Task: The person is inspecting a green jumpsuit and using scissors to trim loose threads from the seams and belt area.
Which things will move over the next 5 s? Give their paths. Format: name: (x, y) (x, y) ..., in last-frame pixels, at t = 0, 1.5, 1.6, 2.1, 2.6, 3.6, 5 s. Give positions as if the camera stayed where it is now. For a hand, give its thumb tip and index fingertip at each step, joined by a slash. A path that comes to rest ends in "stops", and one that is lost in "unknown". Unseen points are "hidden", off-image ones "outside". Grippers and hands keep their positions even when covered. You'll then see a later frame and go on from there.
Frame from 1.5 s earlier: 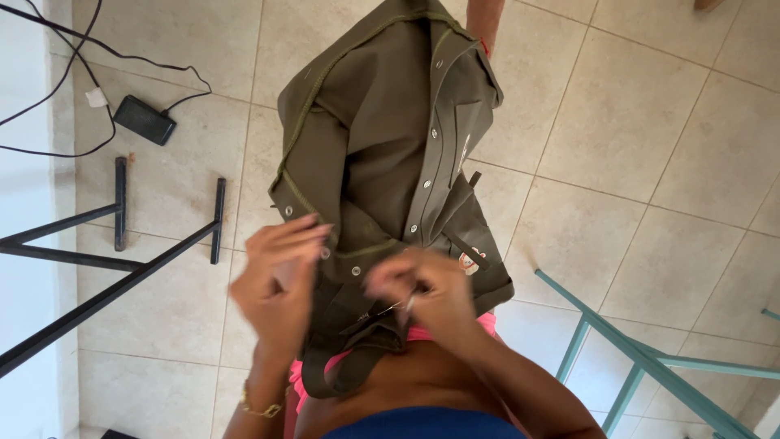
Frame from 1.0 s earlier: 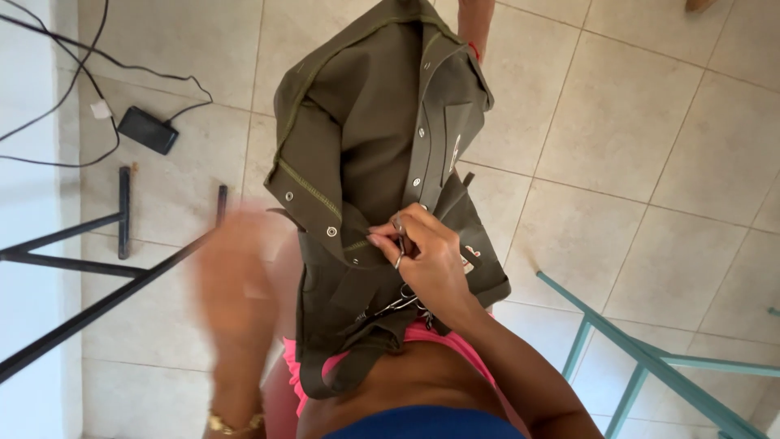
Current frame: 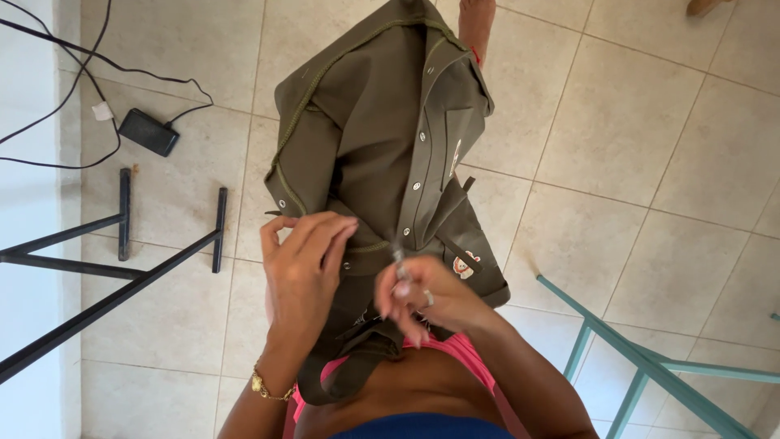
olive green jumpsuit: (385, 195) (387, 201) (387, 201) (392, 203) (386, 202) (382, 198) (375, 155)
small silver scissors: (403, 271) (452, 233) (442, 228) (447, 196) (448, 194) (448, 233) (418, 226)
left hand: (353, 225)/(355, 225) (194, 221)/(202, 227) (207, 220)/(175, 220) (347, 215)/(338, 196) (350, 213)/(341, 208) (382, 264)/(365, 227) (368, 227)/(361, 231)
right hand: (392, 285)/(384, 309) (376, 304)/(397, 252) (350, 303)/(370, 238) (419, 195)/(431, 200) (418, 196)/(429, 197) (411, 226)/(421, 214) (430, 272)/(402, 259)

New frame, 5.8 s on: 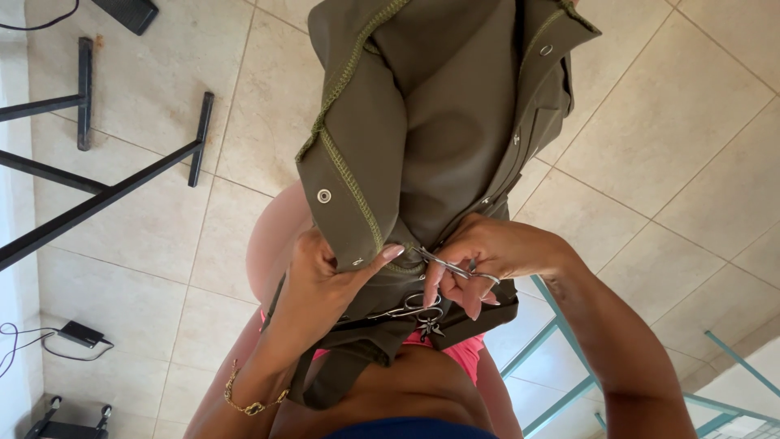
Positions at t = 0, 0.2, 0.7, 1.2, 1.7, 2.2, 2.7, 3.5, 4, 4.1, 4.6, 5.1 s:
small silver scissors: (456, 267) (454, 266) (450, 269) (457, 269) (454, 268) (448, 263) (464, 288) (463, 276) (463, 272) (463, 276) (457, 272) (456, 264)
left hand: (390, 252)/(358, 276) (387, 255)/(354, 278) (392, 252)/(355, 278) (397, 252)/(363, 276) (402, 253)/(358, 280) (414, 273)/(371, 289) (397, 265)/(351, 290) (407, 254)/(361, 278) (402, 258)/(362, 281) stops
right hand: (465, 321)/(442, 305) (456, 317)/(429, 298) (443, 311)/(420, 300) (478, 312)/(433, 310) (475, 295)/(426, 296) (469, 290)/(432, 291) (452, 347)/(439, 296) (473, 333)/(433, 306) (494, 329)/(435, 307) (486, 330)/(436, 308) (486, 315)/(436, 303) (489, 280)/(442, 302)

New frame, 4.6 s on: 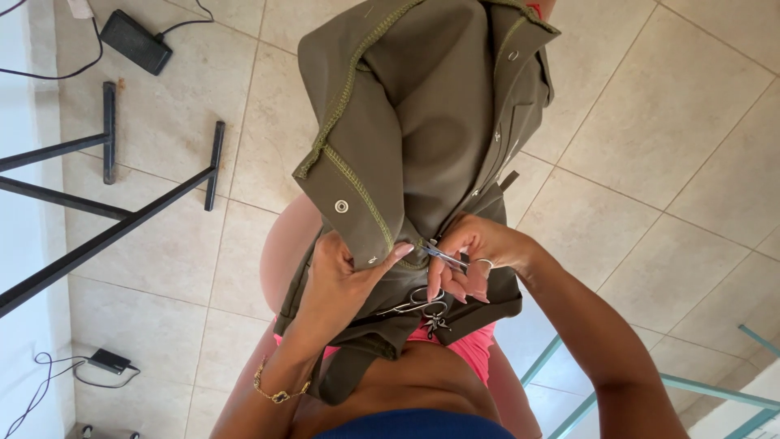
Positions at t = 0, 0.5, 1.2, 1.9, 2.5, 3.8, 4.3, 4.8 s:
olive green jumpsuit: (414, 180) (417, 183) (417, 185) (409, 189) (406, 195) (404, 198) (406, 198) (414, 200)
small silver scissors: (453, 260) (453, 254) (455, 262) (448, 248) (442, 253) (439, 259) (463, 272) (466, 259)
left hand: (402, 249)/(367, 272) (400, 250)/(367, 273) (407, 252)/(370, 276) (404, 265)/(369, 277) (402, 261)/(368, 286) (402, 261)/(366, 283) (408, 254)/(342, 282) (443, 332)/(446, 314)
right hand: (482, 297)/(437, 292) (483, 264)/(443, 292) (481, 300)/(432, 290) (455, 252)/(469, 261) (455, 246)/(460, 252) (451, 256)/(454, 256) (449, 276)/(456, 249) (432, 311)/(442, 262)

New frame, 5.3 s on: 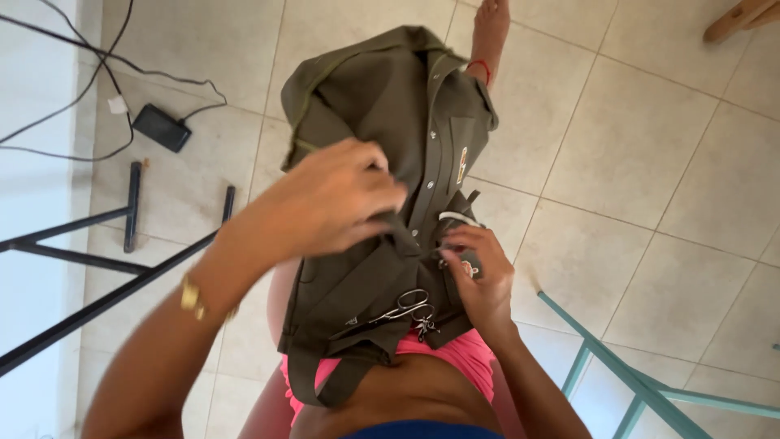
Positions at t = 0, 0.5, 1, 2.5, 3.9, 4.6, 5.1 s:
olive green jumpsuit: (396, 219) (391, 214) (389, 212) (344, 378) (347, 421) (348, 422) (347, 428)
small silver scissors: (453, 248) (493, 242) (513, 258) outside outside outside outside
left hand: (387, 231)/(386, 212) (408, 189)/(391, 189) (373, 246)/(372, 210) outside/(349, 421) outside outside outside
right hand: (444, 250)/(448, 242) (483, 268)/(495, 226) (472, 262)/(493, 255) outside/(376, 436) outside outside outside

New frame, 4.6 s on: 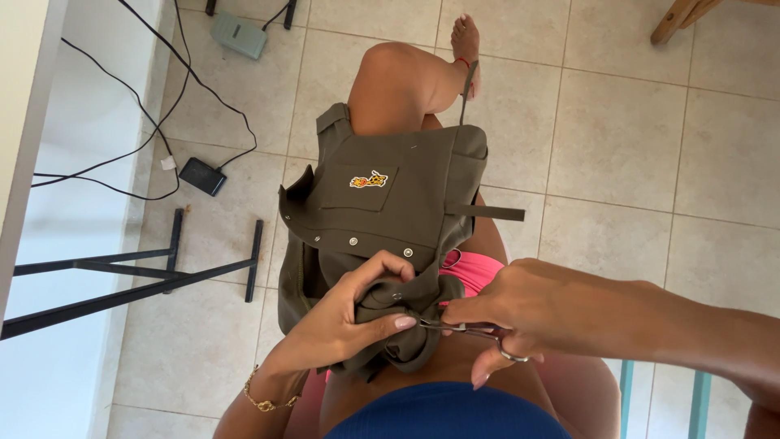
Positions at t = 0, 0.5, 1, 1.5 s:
small silver scissors: (469, 332) (472, 347) (476, 351) (467, 352)
left hand: (413, 317)/(410, 286) (418, 328)/(411, 307) (424, 333)/(415, 315) (424, 335)/(416, 316)
right hand: (476, 386)/(454, 340) (479, 403)/(436, 371) (476, 406)/(435, 373) (466, 402)/(431, 369)

